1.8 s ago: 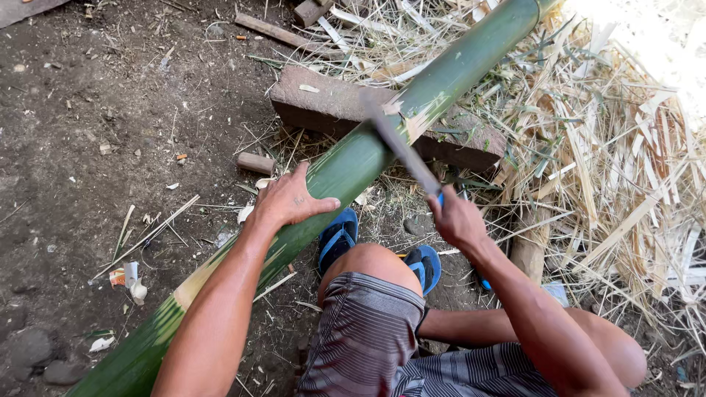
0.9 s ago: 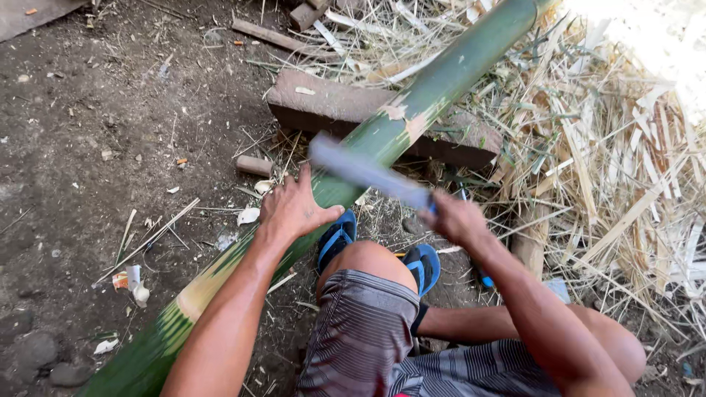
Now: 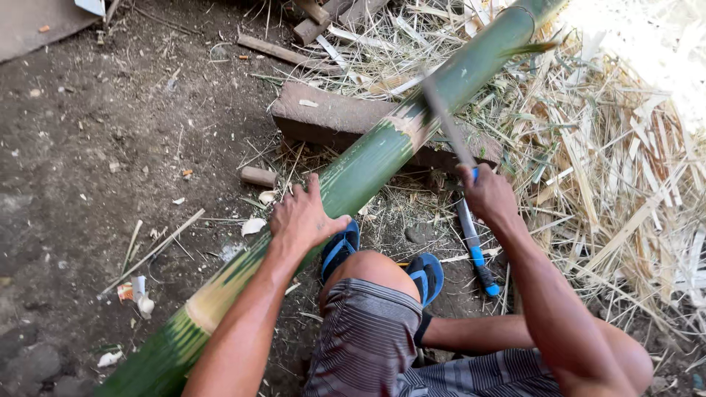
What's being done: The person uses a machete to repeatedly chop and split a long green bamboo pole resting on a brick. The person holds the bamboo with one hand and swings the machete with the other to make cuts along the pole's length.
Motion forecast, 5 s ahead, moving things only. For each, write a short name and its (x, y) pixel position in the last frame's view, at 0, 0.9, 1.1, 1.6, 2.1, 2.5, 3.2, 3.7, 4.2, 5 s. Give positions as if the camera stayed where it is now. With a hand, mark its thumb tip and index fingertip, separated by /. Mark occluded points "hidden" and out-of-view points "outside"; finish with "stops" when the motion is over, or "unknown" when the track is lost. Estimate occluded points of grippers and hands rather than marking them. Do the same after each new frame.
long green bamboo pole: (359, 174) (362, 174) (369, 161) (333, 167) (324, 170) (347, 185) (360, 166) (343, 183) (295, 221) (283, 211)
machete with blue handle: (451, 132) (424, 153) (425, 144) (429, 126) (435, 129) (394, 133) (410, 131) (424, 117) (283, 178) (323, 137)
left hand: (347, 223)/(306, 171) (349, 224)/(309, 173) (367, 200)/(338, 145) (399, 159)/(378, 97) (402, 157)/(381, 93) (312, 251)/(295, 180) (368, 183)/(341, 141) (352, 162)/(343, 170) (268, 215)/(282, 227) (289, 258)/(246, 212)
right hand: (453, 170)/(469, 184) (442, 195)/(464, 196) (429, 193)/(451, 192) (424, 177)/(444, 178) (429, 179)/(449, 182) (410, 185)/(430, 178) (388, 171)/(396, 175) (374, 180)/(385, 173) (314, 231)/(330, 212) (346, 176)/(349, 169)

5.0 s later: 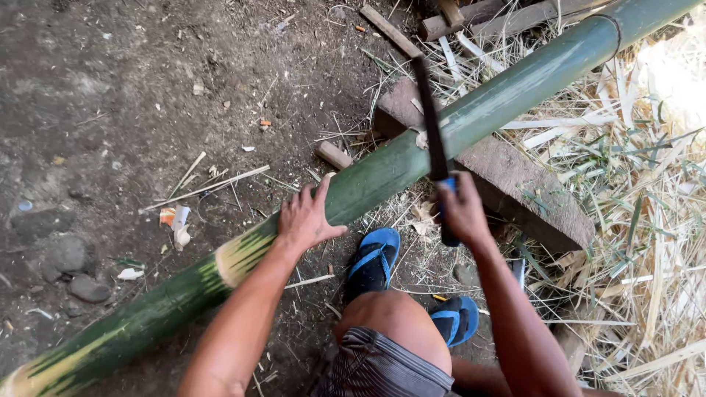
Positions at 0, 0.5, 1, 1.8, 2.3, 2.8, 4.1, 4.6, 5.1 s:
long green bamboo pole: (359, 190) (366, 183) (363, 183) (367, 184) (367, 178) (367, 184) (371, 182) (371, 183) (363, 192)
machete with blue handle: (435, 138) (510, 105) (513, 102) (466, 146) (422, 142) (517, 108) (435, 146) (481, 131) (390, 187)
right hand: (441, 184)/(444, 179) (488, 149)/(490, 151) (472, 150)/(470, 155) (460, 158)/(462, 160) (441, 172)/(442, 175) (482, 150)/(482, 151) (457, 165)/(458, 175) (464, 169)/(465, 172) (414, 210)/(416, 213)

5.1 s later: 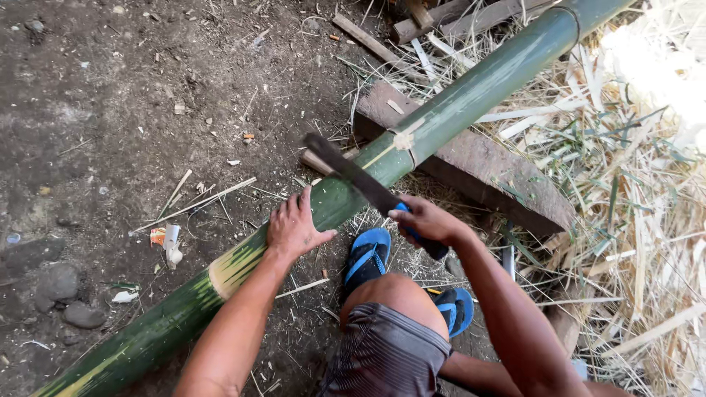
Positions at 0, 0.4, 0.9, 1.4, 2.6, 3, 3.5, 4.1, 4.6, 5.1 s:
long green bamboo pole: (344, 194) (360, 195) (361, 194) (354, 195) (365, 185) (369, 185) (365, 190) (369, 182) (372, 184) (374, 185)
machete with blue handle: (370, 187) (467, 153) (423, 183) (404, 194) (447, 175) (442, 180) (416, 187) (443, 159) (433, 166) (490, 147)
left hand: (334, 235)/(305, 183) (334, 245)/(314, 191) (330, 242)/(316, 192) (335, 242)/(315, 189) (343, 240)/(317, 186) (356, 228)/(331, 176) (356, 227)/(326, 176) (355, 226)/(326, 176) (358, 230)/(328, 180) (361, 234)/(332, 186)
right hand: (395, 207)/(397, 210) (477, 204)/(501, 201) (436, 225)/(455, 230) (433, 226)/(455, 227) (467, 215)/(482, 217) (456, 224)/(477, 229) (450, 214)/(471, 217) (454, 202)/(477, 208) (457, 204)/(478, 210) (495, 186)/(506, 200)

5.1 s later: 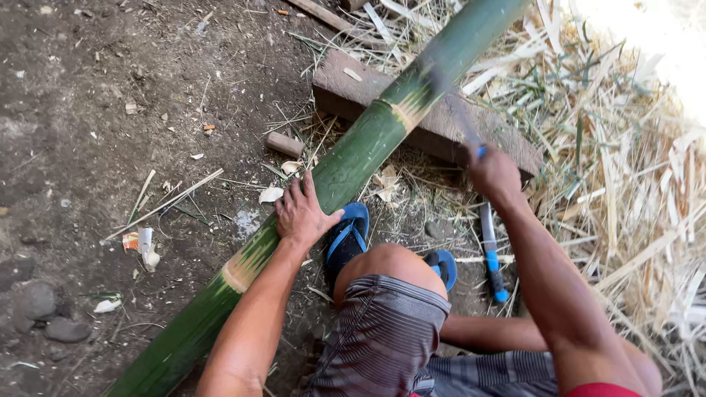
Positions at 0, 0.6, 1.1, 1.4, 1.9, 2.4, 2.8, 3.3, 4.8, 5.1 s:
long green bamboo pole: (349, 165) (344, 172) (343, 166) (339, 165) (341, 159) (342, 161) (339, 177) (343, 159) (350, 171) (350, 168)
machete with blue handle: (458, 112) (396, 158) (438, 119) (391, 150) (448, 105) (434, 113) (387, 178) (421, 129) (418, 135) (466, 97)
left hand: (343, 216)/(306, 171) (344, 212)/(308, 169) (330, 214)/(305, 160) (333, 208)/(308, 150) (329, 208)/(305, 152) (329, 210)/(304, 152) (328, 208)/(303, 151) (328, 208)/(303, 153) (335, 218)/(304, 171) (337, 219)/(305, 171)
right hand: (466, 151)/(479, 163) (433, 180)/(453, 178) (453, 161)/(475, 167) (420, 188)/(438, 186) (452, 136)/(472, 148) (448, 156)/(460, 166) (425, 196)/(446, 191) (433, 167)/(454, 172) (434, 174)/(455, 176) (456, 147)/(468, 164)

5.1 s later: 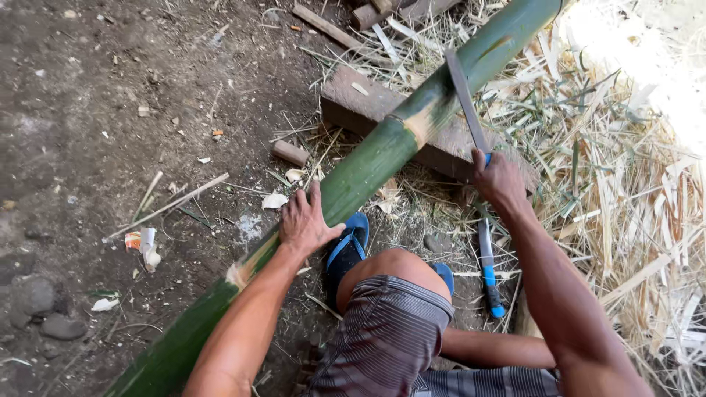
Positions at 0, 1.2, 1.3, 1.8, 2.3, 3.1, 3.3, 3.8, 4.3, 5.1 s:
long green bamboo pole: (355, 180) (360, 180) (360, 178) (358, 171) (352, 171) (350, 173) (352, 165) (348, 174) (348, 170) (349, 196)
machete with blue handle: (470, 114) (403, 155) (403, 147) (407, 157) (418, 165) (458, 103) (380, 190) (442, 120) (453, 123) (398, 171)
left hand: (341, 230)/(311, 181) (331, 212)/(330, 186) (334, 213)/(332, 186) (342, 219)/(324, 163) (333, 229)/(317, 171) (336, 229)/(303, 181) (335, 226)/(302, 178) (332, 226)/(301, 179) (335, 228)/(302, 179) (330, 250)/(305, 192)
right hand: (459, 161)/(471, 178) (425, 192)/(444, 195) (424, 190)/(446, 195) (418, 203)/(436, 207) (443, 208)/(463, 204) (461, 139)/(473, 161) (422, 206)/(445, 198) (453, 164)/(466, 175) (455, 160)/(462, 170) (425, 202)/(448, 202)

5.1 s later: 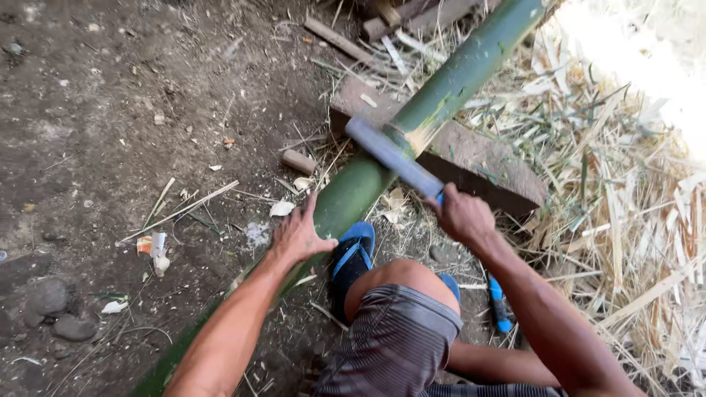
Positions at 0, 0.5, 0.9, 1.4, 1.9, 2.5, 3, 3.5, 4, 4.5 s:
long green bamboo pole: (353, 190) (357, 177) (340, 173) (346, 161) (344, 163) (346, 173) (353, 174) (357, 176) (361, 168) (359, 175)
machete with blue handle: (403, 167) (444, 138) (393, 163) (474, 108) (407, 136) (442, 133) (474, 104) (417, 137) (394, 188) (511, 112)
left hand: (332, 243)/(309, 185) (335, 238)/(312, 180) (325, 221)/(308, 168) (325, 219)/(305, 167) (326, 217)/(305, 164) (323, 227)/(299, 175) (336, 233)/(307, 178) (339, 233)/(310, 182) (348, 235)/(318, 186) (340, 236)/(313, 183)
right hand: (429, 198)/(452, 199) (459, 175)/(477, 179) (419, 199)/(439, 200) (463, 147)/(476, 157) (430, 169)/(445, 169) (449, 178)/(467, 184) (466, 150)/(473, 168) (442, 174)/(460, 178) (440, 196)/(458, 194) (501, 153)/(504, 175)

